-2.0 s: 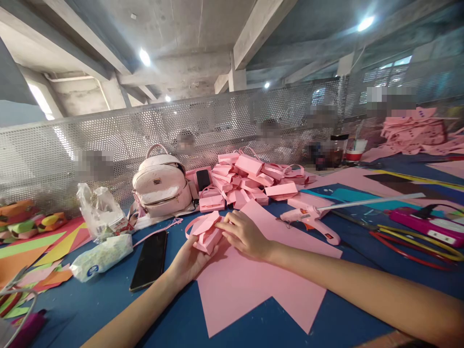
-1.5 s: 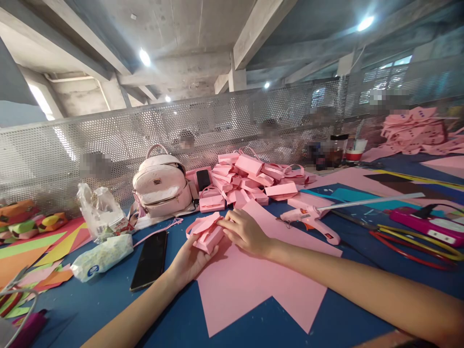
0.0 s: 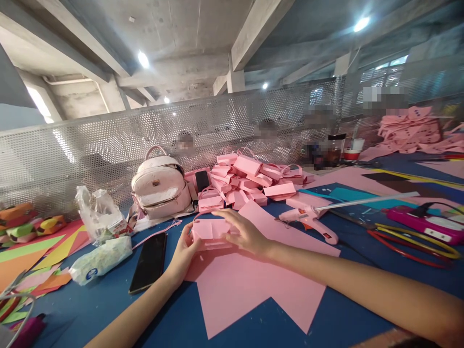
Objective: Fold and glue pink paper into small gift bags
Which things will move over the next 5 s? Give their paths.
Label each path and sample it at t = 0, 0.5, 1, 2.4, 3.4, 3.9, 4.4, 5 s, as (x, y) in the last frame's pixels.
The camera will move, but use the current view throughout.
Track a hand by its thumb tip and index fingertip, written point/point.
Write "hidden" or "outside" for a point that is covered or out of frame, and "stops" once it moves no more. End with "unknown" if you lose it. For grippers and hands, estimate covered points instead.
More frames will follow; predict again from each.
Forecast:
small pink paper gift bag: (212, 233) (213, 236) (213, 237) (212, 239) (211, 235) (206, 236) (207, 238) (224, 244)
left hand: (203, 233)/(201, 221) (205, 234)/(203, 220) (212, 241)/(205, 220) (210, 240)/(204, 220) (206, 235)/(197, 216) (204, 233)/(203, 225) (206, 234)/(206, 224) (208, 242)/(208, 222)
right hand: (220, 235)/(212, 214) (216, 240)/(208, 215) (218, 239)/(210, 215) (218, 242)/(210, 216) (215, 253)/(208, 220) (217, 243)/(216, 211) (217, 248)/(201, 225) (226, 213)/(209, 209)

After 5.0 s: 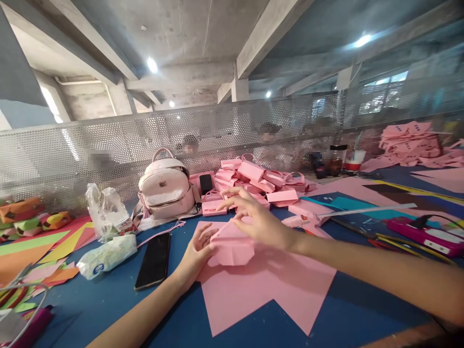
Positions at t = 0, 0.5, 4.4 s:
small pink paper gift bag: (232, 244) (235, 157) (232, 159)
pink paper sheet: (277, 271) (277, 271) (262, 240)
left hand: (215, 242)/(214, 223) (211, 235)/(216, 226) (198, 212)/(194, 217)
right hand: (233, 214)/(218, 209) (226, 128)/(224, 135) outside

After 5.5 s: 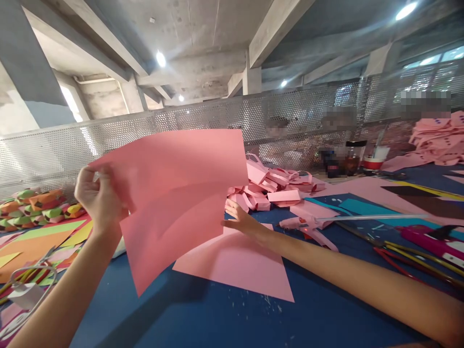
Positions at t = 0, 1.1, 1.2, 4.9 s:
pink paper sheet: (181, 193) (198, 232) (229, 258) (243, 252)
pink paper sheet: (190, 237) (235, 288) (212, 315) (204, 319)
left hand: (110, 167)/(112, 172) (155, 199)/(154, 202) (183, 213)/(182, 217) (193, 220)/(197, 219)
right hand: (219, 223)/(222, 200) (252, 235)/(244, 232) (254, 227)/(246, 218) (155, 226)/(164, 216)

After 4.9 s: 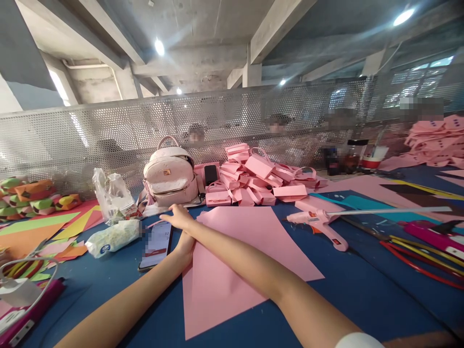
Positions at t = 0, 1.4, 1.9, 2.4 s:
right hand: (158, 220)/(166, 209) (159, 253)/(160, 211) (157, 243)/(160, 210) (210, 241)/(194, 236)

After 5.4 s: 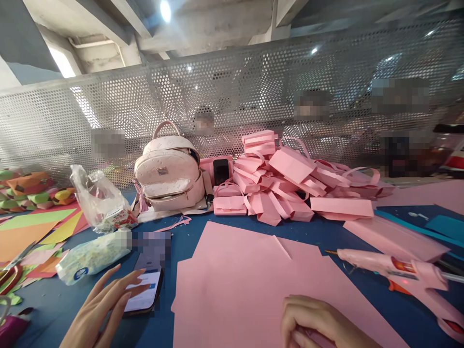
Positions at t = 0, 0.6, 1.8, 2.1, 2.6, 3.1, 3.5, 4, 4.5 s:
pink paper sheet: (250, 300) (250, 300) (268, 341) (261, 336) (255, 334) (249, 321) stops
left hand: (123, 303)/(141, 278) (152, 280)/(166, 259) (195, 262)/(207, 265) (242, 339)/(251, 283) (216, 306)/(229, 280) (133, 248)/(142, 244) (138, 254)/(149, 245) (140, 253)/(149, 234) (136, 253)/(147, 238)

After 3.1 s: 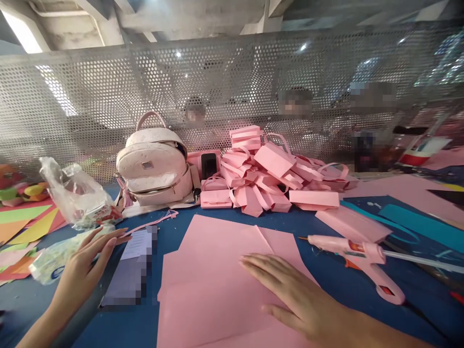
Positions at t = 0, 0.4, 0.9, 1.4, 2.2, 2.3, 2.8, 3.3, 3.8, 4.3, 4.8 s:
left hand: (117, 242)/(127, 238) (124, 248)/(135, 239) (125, 247)/(135, 228) (122, 247)/(133, 232) (118, 245)/(128, 228) (118, 246)/(128, 230) (124, 247)/(134, 225) (123, 246)/(134, 225) (126, 247)/(138, 229) (122, 254)/(139, 244) (128, 257)/(145, 247)

